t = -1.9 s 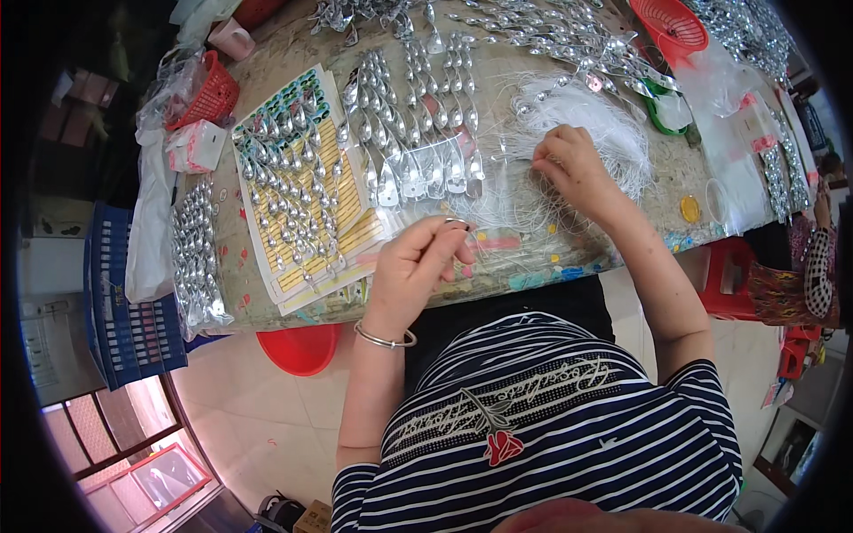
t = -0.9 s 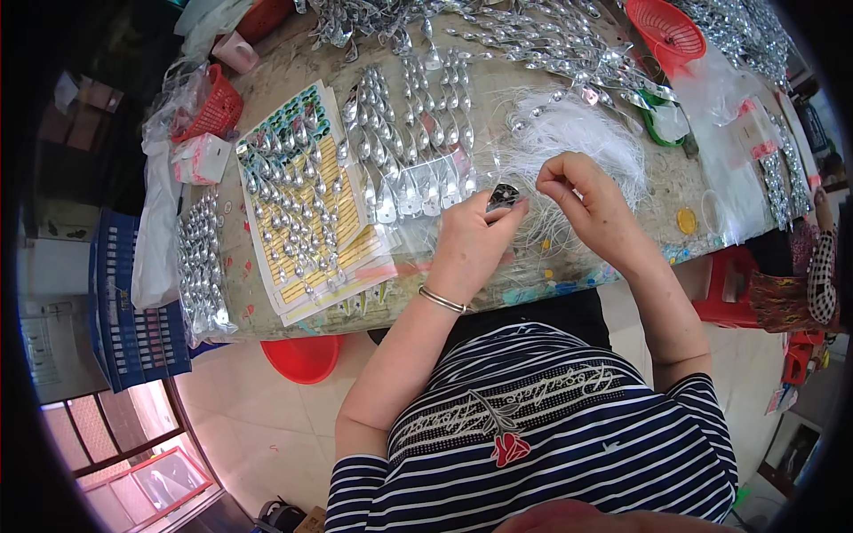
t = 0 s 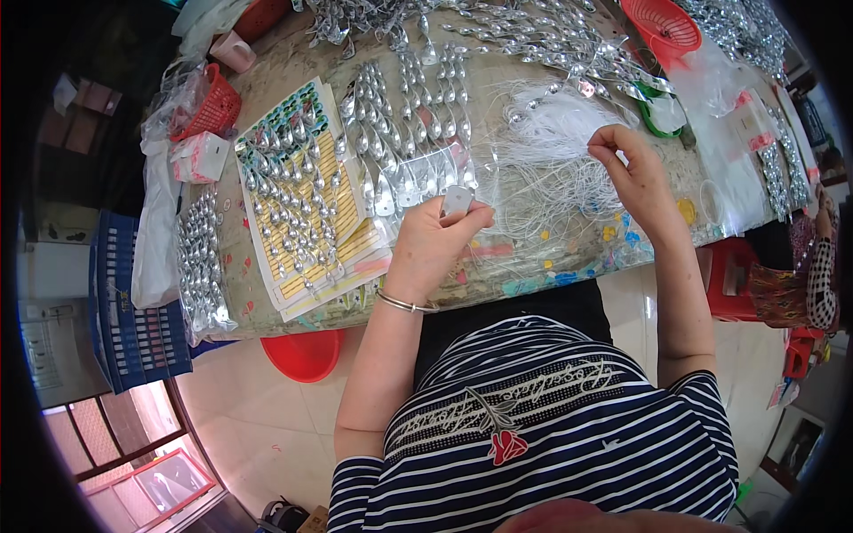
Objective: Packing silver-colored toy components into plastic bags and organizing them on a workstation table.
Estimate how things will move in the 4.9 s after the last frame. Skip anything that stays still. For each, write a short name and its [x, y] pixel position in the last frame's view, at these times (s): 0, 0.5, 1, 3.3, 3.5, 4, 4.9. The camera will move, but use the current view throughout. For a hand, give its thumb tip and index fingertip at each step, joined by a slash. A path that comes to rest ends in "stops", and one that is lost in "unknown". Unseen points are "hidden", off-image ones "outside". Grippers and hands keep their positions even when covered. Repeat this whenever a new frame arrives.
twisted silver rod: [457, 203] [471, 199] [509, 185] [443, 245] [439, 237] [450, 226] [450, 224]
white string: [544, 171] [551, 163] [541, 178] [491, 221] [494, 212] [483, 225] [464, 218]
left hand: [485, 215]/[484, 215] [499, 211]/[495, 195] [542, 202]/[530, 193] [473, 265]/[467, 265] [465, 252]/[468, 243] [450, 247]/[459, 233] [452, 252]/[443, 215]
right hand: [598, 151]/[600, 145] [584, 159]/[585, 156] [562, 173]/[561, 169] [520, 235]/[516, 232] [540, 205]/[535, 204] [507, 226]/[505, 224] [474, 224]/[475, 221]

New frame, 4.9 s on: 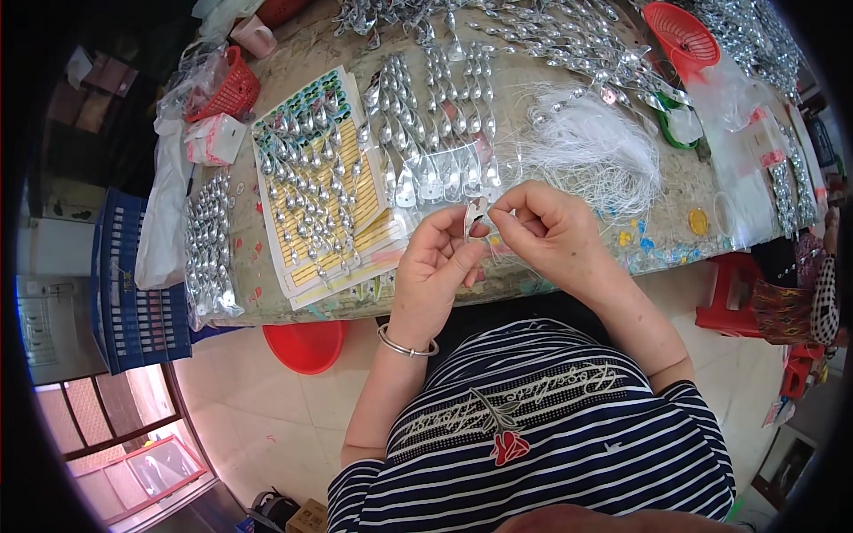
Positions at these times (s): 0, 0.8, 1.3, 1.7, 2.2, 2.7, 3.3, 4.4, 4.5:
twisted silver rod: [475, 219] [478, 223] [476, 223] [479, 226] [483, 226] [485, 247] [486, 264] hidden hidden
white string: [489, 213] [483, 230] [490, 235] [493, 241] [506, 226] [500, 225] [498, 242] [520, 235] [513, 233]
left hand: [475, 246]/[467, 209] [481, 249]/[470, 216] [479, 250]/[465, 216] [483, 253]/[471, 220] [489, 258]/[484, 208] [486, 271]/[493, 228] [487, 285]/[494, 248] [447, 281]/[455, 272] [459, 271]/[468, 261]
right hand: [499, 220]/[500, 217] [489, 233]/[493, 209] [494, 231]/[495, 215] [495, 228]/[496, 212] [491, 235]/[503, 198] [506, 220]/[501, 218] [503, 235]/[500, 236] [590, 200]/[589, 203] [562, 211]/[563, 213]

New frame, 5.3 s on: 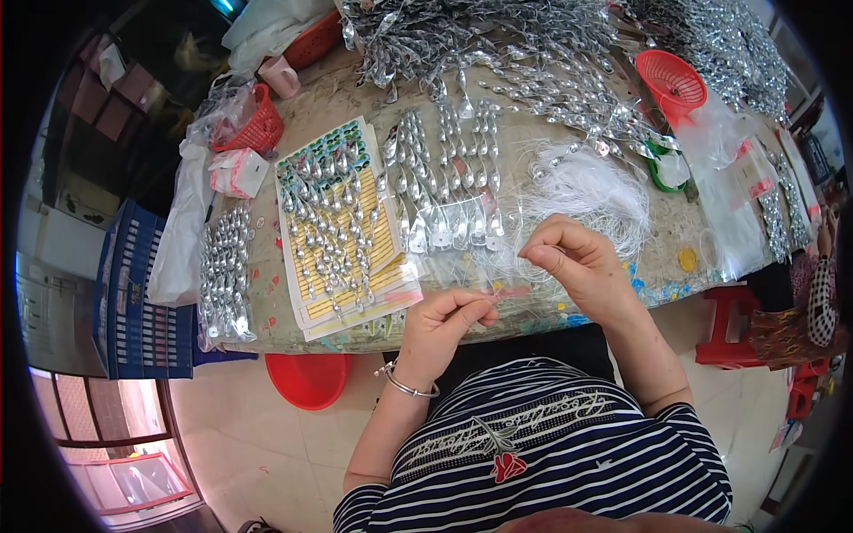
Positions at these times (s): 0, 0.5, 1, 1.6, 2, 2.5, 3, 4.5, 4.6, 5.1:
white string: [509, 277] [510, 286] [506, 281] [497, 283] [493, 296] [500, 290] [506, 292] [488, 295] [491, 295] [478, 293]
left hand: [482, 305]/[490, 301] [492, 305]/[501, 299] [490, 294]/[499, 291] [494, 300]/[502, 291] [501, 310]/[507, 307] [494, 303]/[499, 287] [496, 308]/[502, 298] [478, 301]/[482, 298] stops
right hand: [531, 257]/[527, 258] [527, 261]/[521, 268] [514, 279]/[507, 272] [510, 283]/[503, 280] [503, 299]/[496, 290] [508, 286]/[503, 283] [523, 293]/[506, 279] [499, 301]/[501, 296] [499, 292]/[501, 291] [491, 289]/[484, 286]

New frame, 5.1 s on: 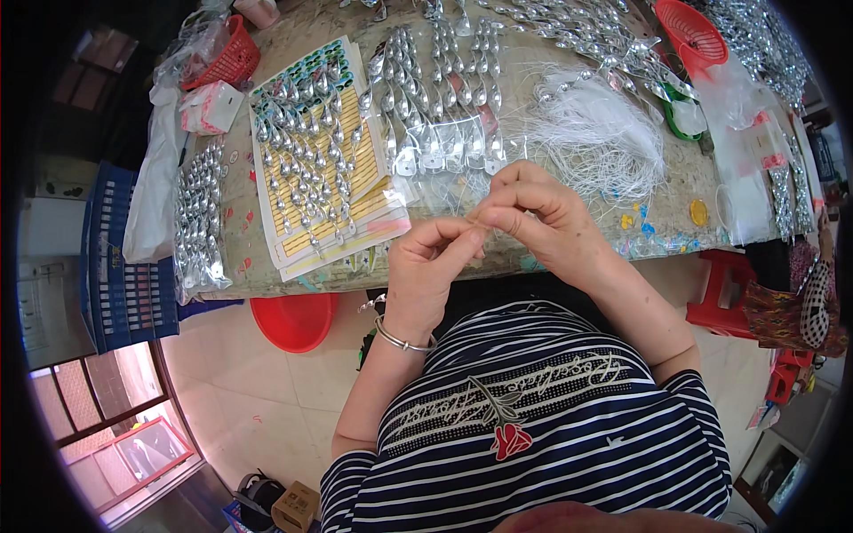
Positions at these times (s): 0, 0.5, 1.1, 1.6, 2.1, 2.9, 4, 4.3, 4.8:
twisted silver rod: [375, 301] [375, 306] [377, 305] [372, 305] [373, 303] [371, 325] [370, 140] [376, 145] hidden
white string: [477, 221] [479, 225] [483, 228] [480, 229] [480, 232] [511, 233] hidden hidden hidden
left hand: [476, 232]/[479, 231] [474, 239]/[475, 234] [475, 240]/[478, 231] [473, 239]/[475, 232] [477, 251]/[481, 243] [478, 289]/[483, 282] [360, 218]/[341, 196] [347, 253]/[337, 238] [325, 252]/[319, 242]
right hand: [493, 217]/[486, 213] [498, 234]/[489, 221] [494, 231]/[497, 221] [492, 234]/[487, 228] [489, 236]/[488, 235] [559, 141]/[555, 159] [389, 105]/[368, 113] [383, 105]/[371, 110] [365, 122]/[347, 130]

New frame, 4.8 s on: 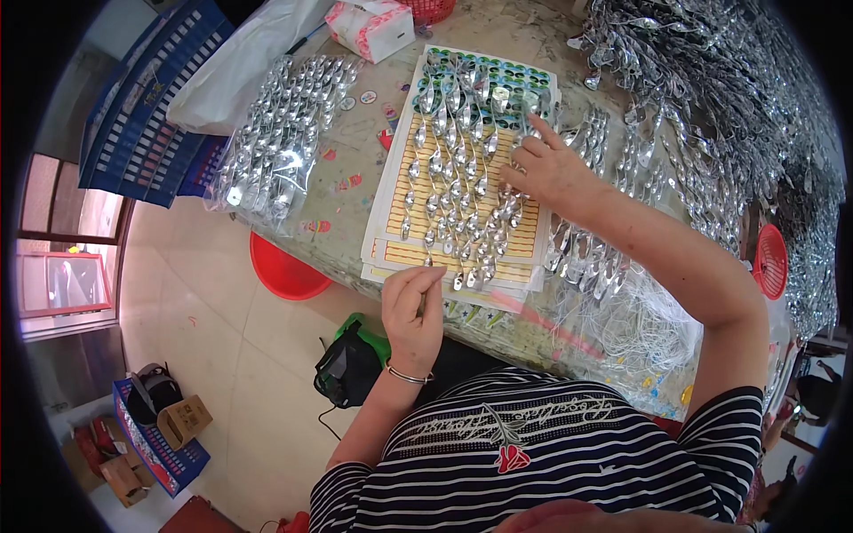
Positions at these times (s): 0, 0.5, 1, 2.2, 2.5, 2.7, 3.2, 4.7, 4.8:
bunch of twisted silver rods: [464, 173] [461, 180] [456, 180] [454, 185] [444, 169] [458, 168] [462, 166] [627, 352] [625, 350]
left hand: [434, 282]/[437, 271] [405, 254]/[407, 243] [408, 256]/[408, 245] [397, 246]/[394, 229] [409, 221]/[391, 191] [399, 225]/[385, 197] [340, 260]/[334, 240] [617, 406]/[623, 376] [617, 405]/[622, 373]
right hand: [533, 180]/[513, 174] [535, 190]/[511, 180] [528, 186]/[468, 164] [494, 185]/[436, 165] [463, 179]/[400, 168] [452, 179]/[423, 172] [451, 176]/[444, 171] [596, 352]/[623, 298] [596, 353]/[622, 298]

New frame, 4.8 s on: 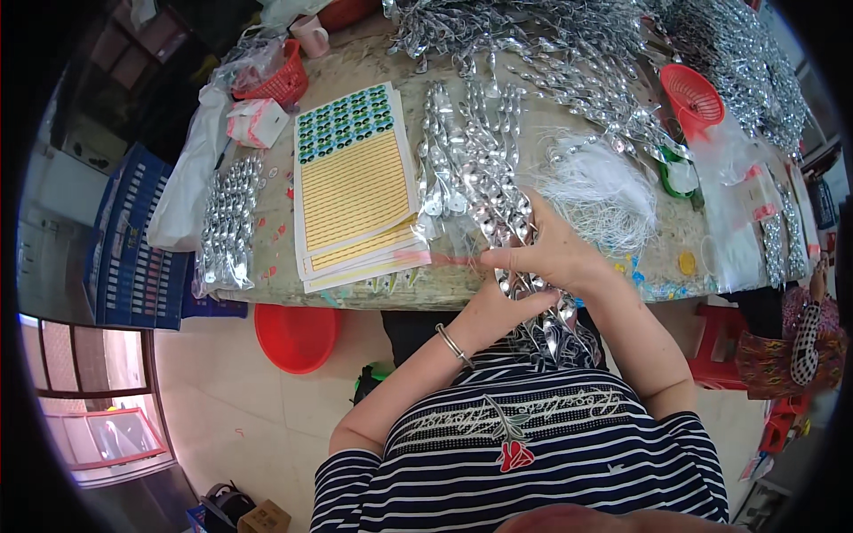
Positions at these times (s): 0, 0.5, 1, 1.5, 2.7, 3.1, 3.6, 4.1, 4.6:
bunch of twisted silver rods: [514, 233] [545, 215] [604, 256] [588, 299] [563, 275] [557, 255] [521, 234] [489, 202] [496, 200]
clear plastic bag of silver rods: [460, 173] [460, 173] [460, 173] [478, 167] [502, 154] [502, 153] [507, 155] [495, 170] [496, 177]
left hand: [557, 294]/[551, 264] [543, 280]/[545, 281] [425, 213]/[441, 187] [445, 243]/[456, 193] [523, 188]/[523, 185] [533, 196]/[533, 193] [536, 192]/[537, 189] [514, 192]/[514, 188] [491, 204]/[489, 196]
right hand: [494, 254]/[507, 200] [524, 231]/[532, 187] [596, 287]/[596, 239] [590, 331]/[576, 280] [566, 305]/[554, 261] [554, 266]/[545, 222] [495, 186]/[506, 147] [468, 141]/[476, 128] [459, 182]/[458, 146]

